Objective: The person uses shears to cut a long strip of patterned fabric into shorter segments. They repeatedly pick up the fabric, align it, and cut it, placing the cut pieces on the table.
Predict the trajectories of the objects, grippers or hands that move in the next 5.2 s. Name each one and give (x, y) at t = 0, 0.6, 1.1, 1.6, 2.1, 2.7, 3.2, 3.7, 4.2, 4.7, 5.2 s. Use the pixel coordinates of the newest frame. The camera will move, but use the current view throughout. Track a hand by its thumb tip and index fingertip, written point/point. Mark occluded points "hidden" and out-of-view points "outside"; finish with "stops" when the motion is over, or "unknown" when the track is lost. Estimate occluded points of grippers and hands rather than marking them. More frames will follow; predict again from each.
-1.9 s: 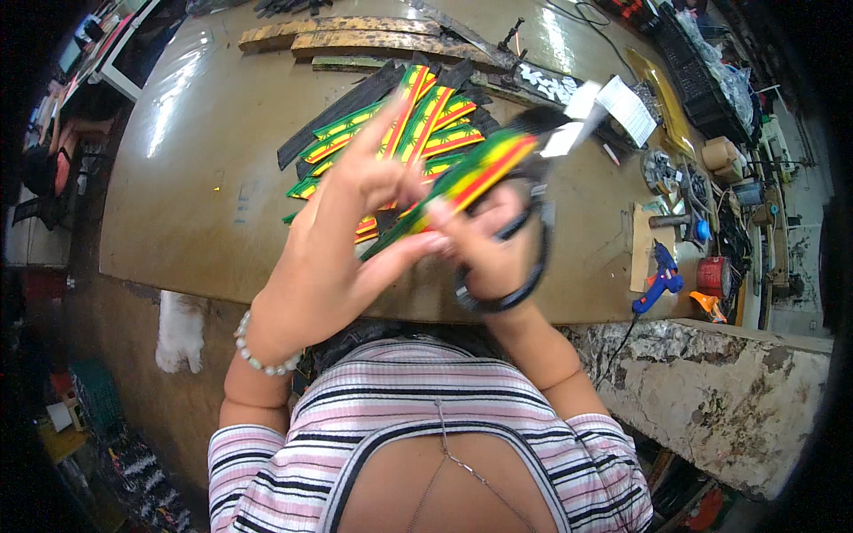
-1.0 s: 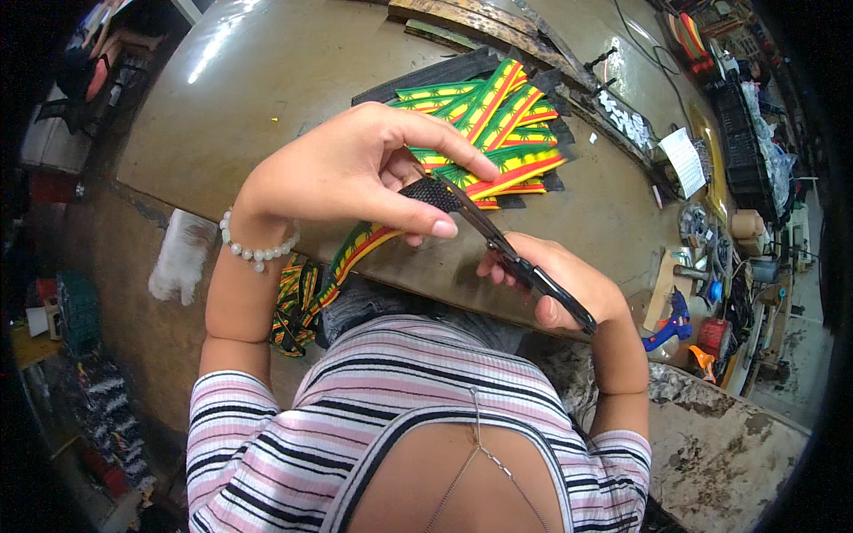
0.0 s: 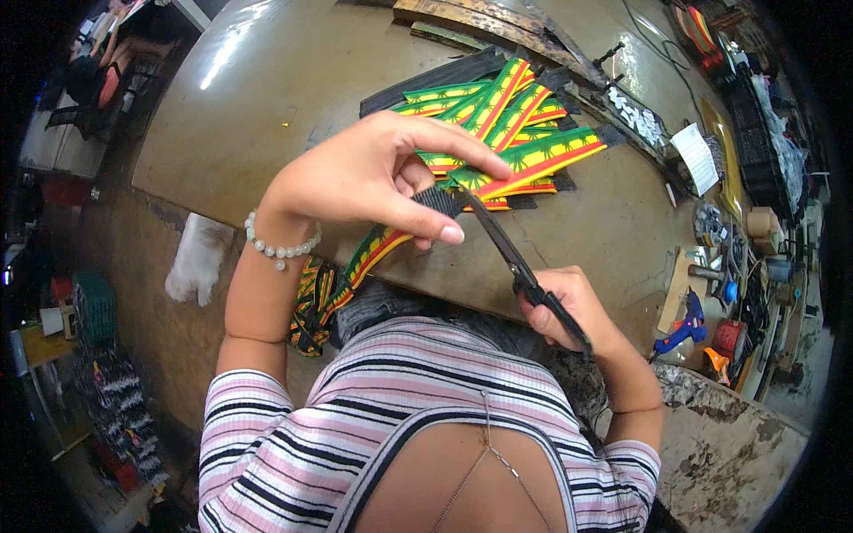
black-handled metal shears: (526, 281) (642, 201) (544, 256) (548, 260) (537, 260) (563, 229) (645, 205) (538, 270) (540, 270) (534, 272) (551, 227)
long green, yellow and red fabric strip: (395, 235) (505, 211) (415, 181) (402, 231) (393, 232) (408, 217) (475, 194) (408, 228) (398, 229) (399, 238) (402, 209)
left hand: (453, 231)/(494, 172) (527, 211)/(516, 172) (442, 186)/(485, 113) (444, 238)/(498, 177) (445, 228)/(497, 168) (464, 181)/(476, 124) (468, 216)/(496, 187) (449, 247)/(504, 192) (447, 241)/(498, 191) (448, 247)/(501, 196) (462, 167)/(491, 108)
right hand: (522, 320)/(538, 311) (570, 181)/(597, 186) (566, 313)/(525, 270) (560, 313)/(534, 274) (526, 297)/(555, 292) (500, 285)/(515, 248) (664, 215)/(592, 184) (552, 331)/(519, 275) (559, 330)/(535, 289) (523, 316)/(551, 303) (491, 274)/(516, 254)

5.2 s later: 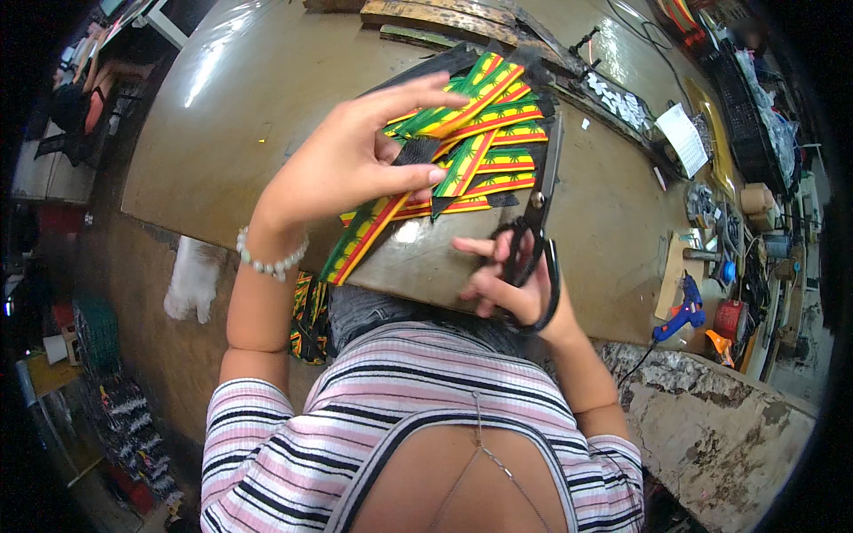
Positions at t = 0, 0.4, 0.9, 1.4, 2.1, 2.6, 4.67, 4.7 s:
black-handled metal shears: (533, 224) (652, 193) (535, 284) (539, 279) (528, 273) (541, 243) (534, 232) (533, 227)
long green, yellow and red fabric strip: (376, 220) (495, 212) (416, 238) (412, 260) (398, 259) (372, 232) (380, 230) (379, 225)
left hand: (433, 172)/(458, 108) (456, 250)/(475, 235) (439, 254)/(491, 192) (450, 267)/(501, 201) (445, 263)/(494, 204) (421, 177)/(438, 104) (438, 183)/(461, 121) (437, 172)/(455, 111)
right hand: (474, 276)/(499, 254) (599, 173)/(610, 174) (567, 352)/(512, 289) (570, 347)/(516, 288) (522, 309)/(554, 298) (478, 278)/(500, 261) (500, 276)/(512, 270) (496, 269)/(505, 265)

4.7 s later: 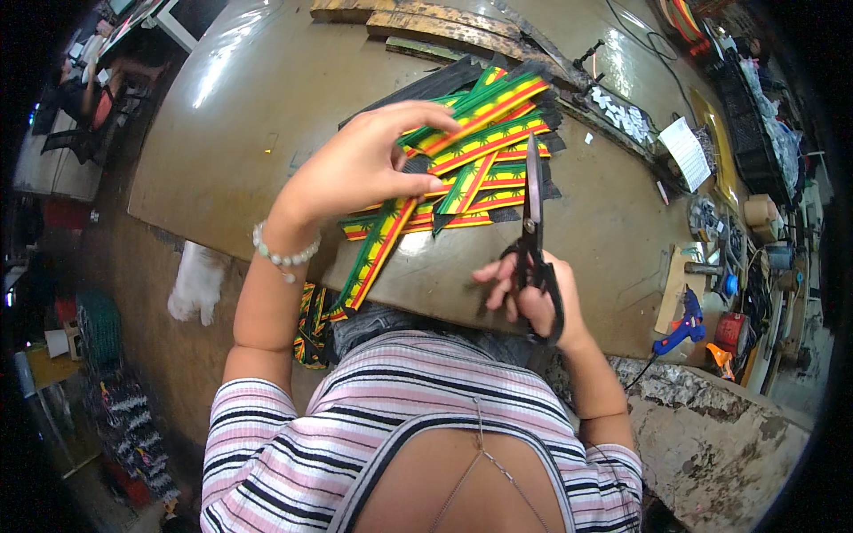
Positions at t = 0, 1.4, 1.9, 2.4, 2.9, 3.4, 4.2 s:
black-handled metal shears: (533, 243) (525, 274) (531, 265) (514, 285) (631, 202) (521, 280) (539, 280)
long green, yellow and red fabric strip: (381, 240) (370, 264) (369, 255) (370, 235) (489, 222) (374, 238) (389, 269)
left hand: (439, 188)/(457, 128) (424, 263)/(472, 194) (429, 252)/(480, 190) (432, 194)/(457, 128) (456, 256)/(459, 251) (409, 223)/(447, 157) (444, 266)/(501, 216)
right hand: (495, 284)/(504, 280) (524, 346)/(510, 280) (514, 311)/(550, 287) (499, 363)/(488, 284) (564, 183)/(587, 190) (545, 344)/(508, 296) (530, 344)/(551, 287)

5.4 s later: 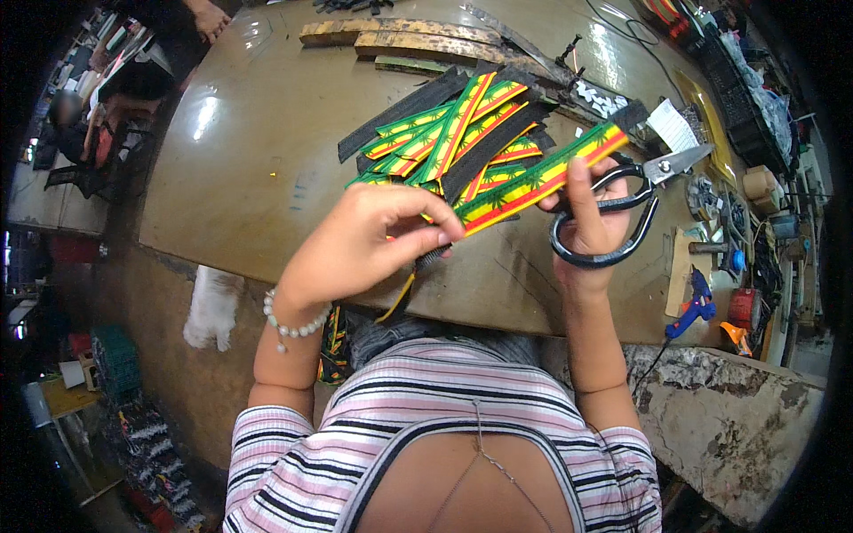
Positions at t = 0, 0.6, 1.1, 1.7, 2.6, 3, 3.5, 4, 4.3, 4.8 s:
black-handled metal shears: (632, 191) (527, 275) (526, 272) (554, 251) (527, 288) (520, 282) (516, 271) (497, 231) (648, 205) (533, 285)
long green, yellow and red fabric strip: (486, 211) (395, 276) (386, 268) (384, 245) (401, 233) (384, 276) (385, 274) (391, 299) (490, 216) (400, 277)
left hand: (444, 243)/(444, 240) (446, 266)/(488, 204) (433, 265)/(468, 205) (442, 209)/(459, 161) (413, 256)/(456, 184) (431, 274)/(476, 211) (431, 261)/(476, 202) (476, 203)/(487, 131) (466, 261)/(470, 250) (440, 283)/(494, 208)
right hand: (575, 169)/(585, 167) (532, 348)/(522, 283) (518, 339)/(544, 284) (525, 308)/(544, 288) (528, 353)/(509, 294) (525, 352)/(514, 294) (510, 325)/(537, 291) (425, 292)/(445, 260) (635, 177)/(609, 169) (535, 354)/(522, 284)

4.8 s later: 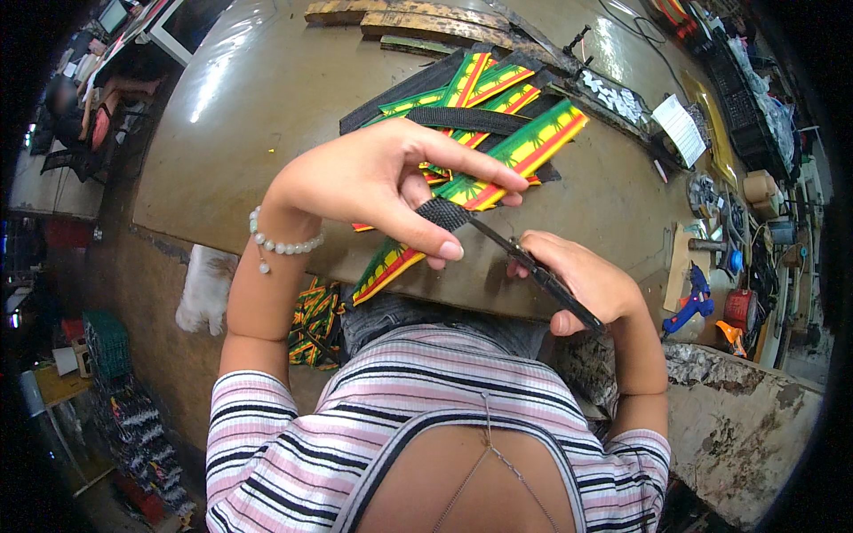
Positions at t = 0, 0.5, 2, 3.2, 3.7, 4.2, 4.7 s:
black-handled metal shears: (536, 269) (531, 260) (538, 271) (541, 281) (543, 283) (536, 280) (522, 282)
long green, yellow and red fabric strip: (403, 253) (389, 251) (383, 243) (386, 252) (394, 248) (394, 251) (410, 245)
left hand: (444, 260)/(501, 186) (434, 254)/(491, 194) (442, 231)/(481, 167) (447, 249)/(498, 189) (448, 259)/(508, 202) (446, 270)/(503, 204) (449, 264)/(503, 202)
right hand: (537, 340)/(524, 269) (536, 321)/(542, 277) (558, 330)/(513, 276) (535, 315)/(557, 317) (538, 332)/(538, 295) (530, 326)/(553, 301) (511, 311)/(541, 309)

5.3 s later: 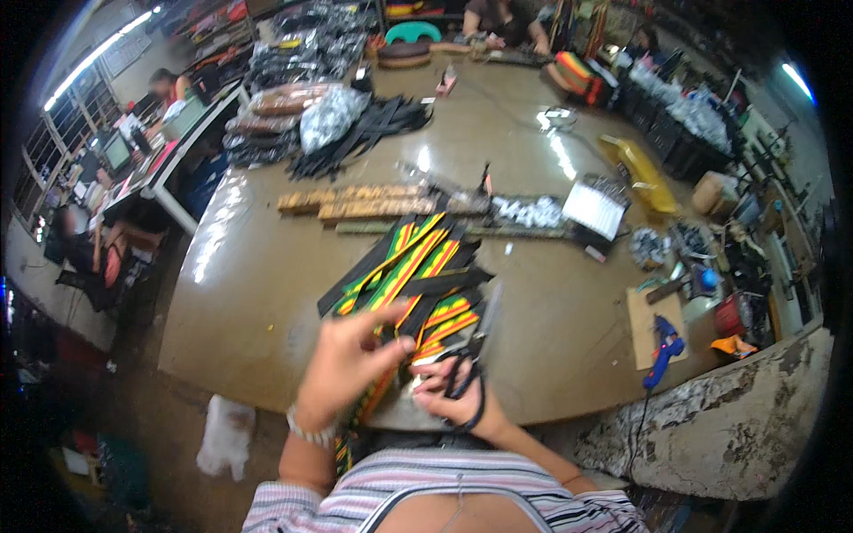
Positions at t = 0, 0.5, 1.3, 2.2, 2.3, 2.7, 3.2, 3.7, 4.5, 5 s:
black-handled metal shears: (471, 360) (446, 363) (474, 385) (478, 396) (478, 396) (472, 396) (459, 359) (518, 329) (479, 380) (477, 387)
long green, yellow and red fabric strip: (376, 389) (413, 383) (345, 372) (367, 397) (368, 396) (378, 393) (383, 410) (402, 359) (375, 384) (369, 386)
left hand: (407, 343)/(399, 309) (293, 290)/(284, 259) (370, 351)/(396, 310) (399, 396)/(437, 359) (401, 395)/(440, 361) (416, 391)/(454, 357) (419, 342)/(404, 321) (399, 371)/(413, 351) (403, 385)/(438, 329) (397, 388)/(440, 338)
right hand: (420, 401)/(427, 374) (403, 389)/(421, 372) (474, 414)/(471, 398) (479, 441)/(474, 399) (478, 442)/(474, 398) (462, 432)/(490, 414) (409, 408)/(426, 388) (509, 341)/(483, 335) (491, 430)/(480, 397) (471, 416)/(494, 397)

